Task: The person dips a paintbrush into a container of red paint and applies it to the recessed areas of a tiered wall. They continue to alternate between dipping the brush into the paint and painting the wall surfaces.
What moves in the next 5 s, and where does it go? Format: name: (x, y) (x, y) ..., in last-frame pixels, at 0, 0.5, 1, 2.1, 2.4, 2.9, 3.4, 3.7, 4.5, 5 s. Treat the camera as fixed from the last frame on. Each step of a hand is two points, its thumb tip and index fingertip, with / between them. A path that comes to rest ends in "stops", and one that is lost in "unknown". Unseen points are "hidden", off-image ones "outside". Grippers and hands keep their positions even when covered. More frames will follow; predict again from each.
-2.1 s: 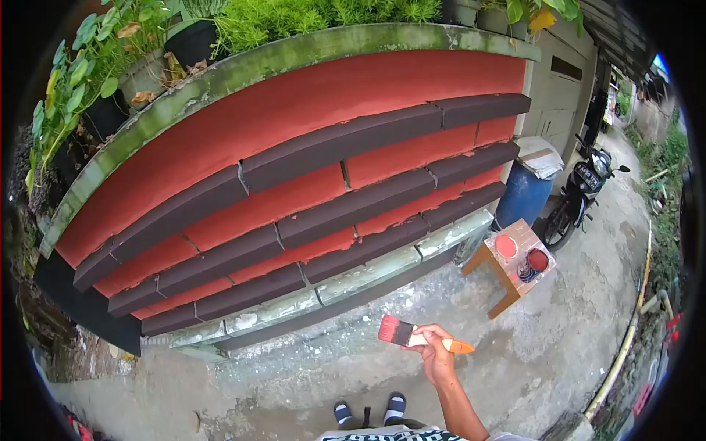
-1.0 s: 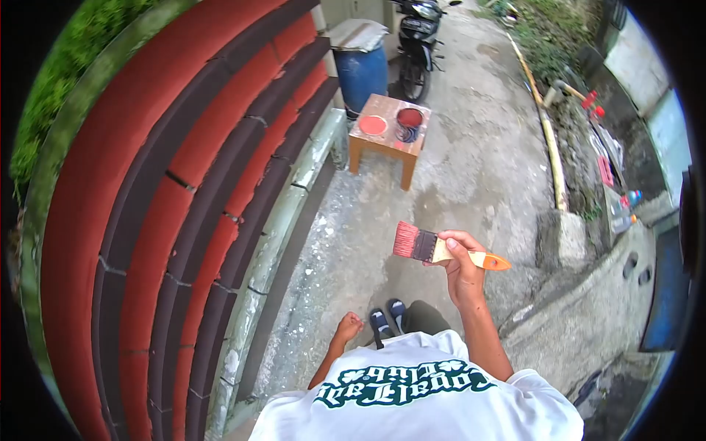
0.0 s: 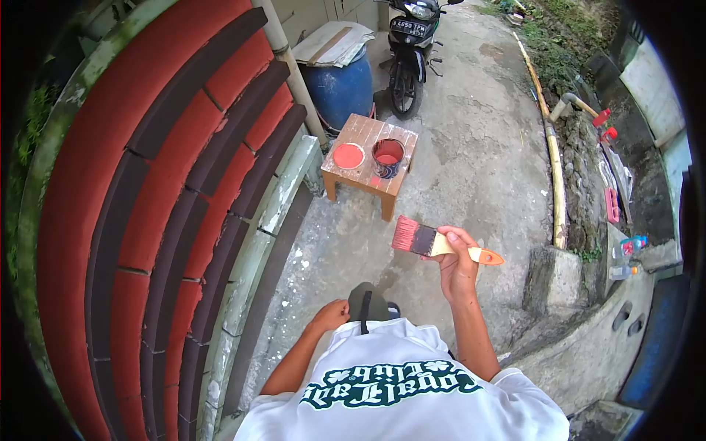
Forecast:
paintbrush with orange-tipped wooden handle: (443, 245) (427, 134) (414, 94) (390, 150) (387, 152) (387, 152) (393, 138) (394, 140) (405, 134) (374, 91)
left hand: (346, 314)/(344, 311) (360, 231)/(358, 230) (343, 198)/(340, 199) (369, 227)/(358, 225) (371, 232)/(359, 229) (361, 225)/(351, 221) (360, 224)/(352, 221) (356, 215)/(350, 213) (353, 236)/(353, 234) (362, 257)/(362, 257)
right hand: (452, 234)/(439, 230) (433, 125)/(424, 128) (417, 90)/(409, 90) (385, 152)/(385, 152) (383, 153)/(383, 154) (384, 153)/(383, 153) (392, 137)/(391, 138) (391, 137)/(392, 140) (408, 131)/(404, 132) (375, 88)/(370, 89)

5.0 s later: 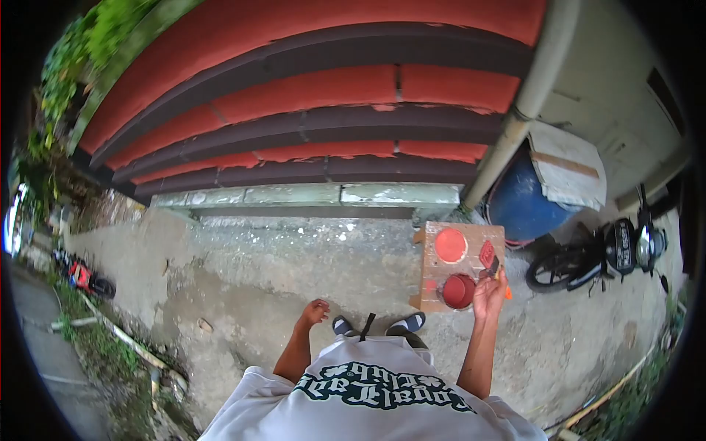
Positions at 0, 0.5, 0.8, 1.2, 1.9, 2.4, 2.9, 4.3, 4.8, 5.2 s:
paintbrush with orange-tipped wooden handle: (495, 271) (307, 260) (218, 273) (177, 273) (139, 242) (135, 247) (135, 263) (179, 187) (189, 177) (176, 179)
left hand: (326, 306)/(327, 305) (287, 345)/(285, 342) (266, 360)/(266, 356) (264, 375)/(265, 372) (204, 346)/(206, 345) (177, 323)/(179, 322) (160, 284)/(161, 279) (177, 174)/(178, 178) stops
right hand: (501, 271)/(498, 264) (309, 259)/(312, 251) (219, 271)/(221, 264) (176, 271)/(178, 265) (137, 245)/(138, 235) (132, 248)/(135, 239) (131, 263)/(138, 254) (176, 185)/(179, 180) (187, 171)/(188, 169) (177, 175)/(175, 171)

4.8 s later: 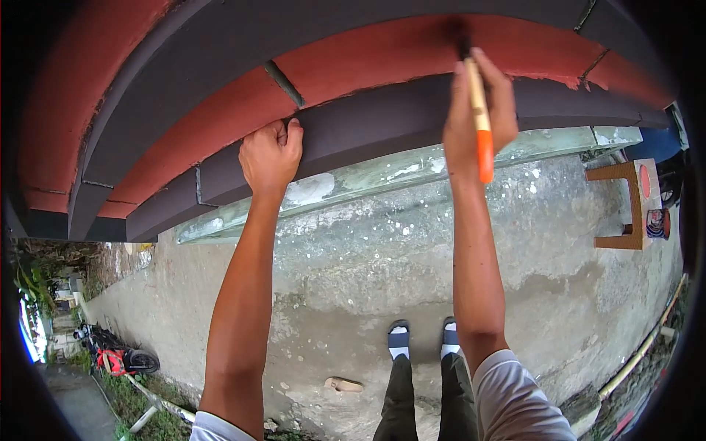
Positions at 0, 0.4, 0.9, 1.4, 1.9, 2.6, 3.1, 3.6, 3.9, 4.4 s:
paintbrush with orange-tipped wooden handle: (475, 94) (359, 112) (406, 93) (392, 91) (393, 90) (391, 107) (498, 102) (430, 120) (418, 115) (501, 106)
right hand: (458, 67)/(469, 56) (354, 96)/(351, 71) (389, 57)/(399, 46) (369, 50)/(385, 45) (360, 49)/(378, 42) (375, 73)/(389, 72) (481, 75)/(493, 69) (415, 94)/(417, 78) (415, 93)/(419, 84) (492, 84)/(498, 80)

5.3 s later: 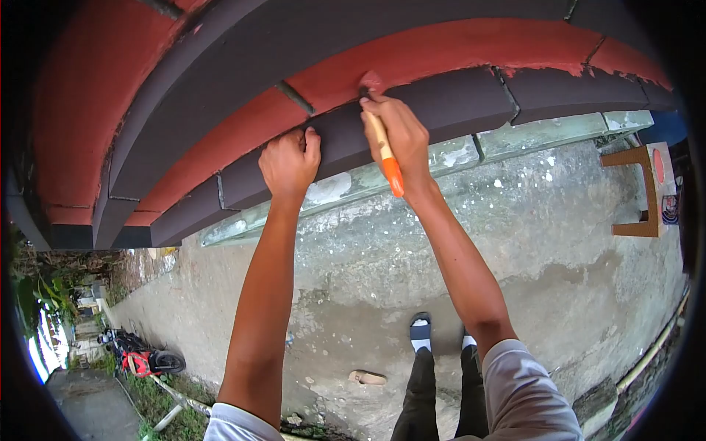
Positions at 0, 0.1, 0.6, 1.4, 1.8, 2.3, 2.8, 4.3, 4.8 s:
paintbrush with orange-tipped wooden handle: (381, 135) (342, 152) (344, 149) (337, 148) (347, 141) (319, 147) (304, 155) (458, 120) (532, 99)
right hand: (369, 116)/(368, 102) (333, 135)/(328, 124) (338, 129)/(333, 118) (324, 134)/(319, 124) (332, 122)/(331, 113) (301, 125)/(301, 114) (289, 126)/(286, 116) (434, 94)/(436, 87) (517, 80)/(519, 74)

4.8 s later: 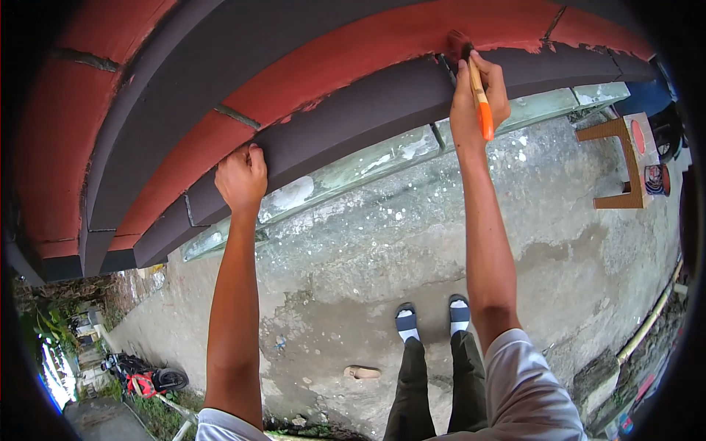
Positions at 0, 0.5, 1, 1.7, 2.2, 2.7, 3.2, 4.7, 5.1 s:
paintbrush with orange-tipped wooden handle: (475, 84) (439, 88) (393, 101) (406, 90) (569, 58) (408, 102) (469, 80) hidden hidden
left hand: (254, 146)/(251, 154) (255, 146)/(251, 153) (252, 145)/(249, 149) (251, 147)/(246, 149) (251, 146)/(247, 144) (251, 143)/(250, 154) (250, 144)/(249, 157) (381, 408)/(379, 399) (398, 376)/(394, 366)
right hand: (457, 65)/(459, 58) (419, 71)/(419, 63) (376, 73)/(377, 61) (389, 61)/(391, 47) (554, 37)/(560, 34) (377, 84)/(385, 72) (433, 53)/(443, 46) unknown

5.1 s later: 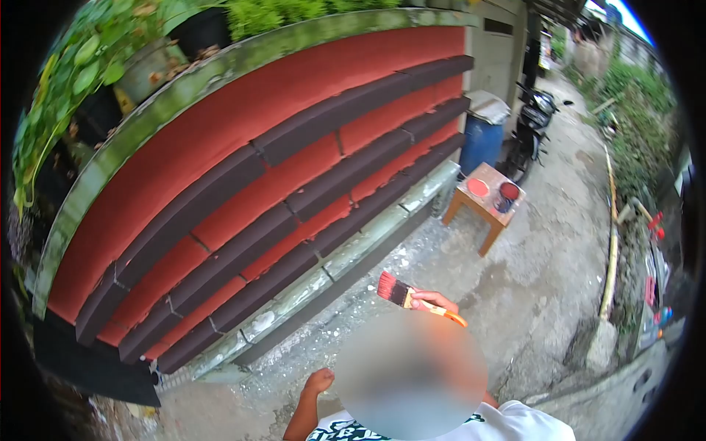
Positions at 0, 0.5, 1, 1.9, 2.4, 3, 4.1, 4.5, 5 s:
paintbrush with orange-tipped wooden handle: (420, 302) (526, 267) (558, 238) (551, 157) (556, 148) (532, 171) (508, 190) (508, 190) (516, 183)
left hand: (335, 377)/(333, 376) (397, 339)/(395, 340) (412, 326)/(411, 328) (459, 222)/(458, 225) (479, 208)/(479, 212) (488, 202)/(488, 205) (480, 208)/(480, 211) stops
right hand: (415, 303)/(413, 295) (523, 268)/(523, 265) (557, 240)/(557, 237) (551, 158)/(551, 157) (555, 147)/(554, 148) (531, 168)/(530, 171) (506, 189)/(505, 188) (506, 190)/(505, 189) (516, 182)/(515, 182)

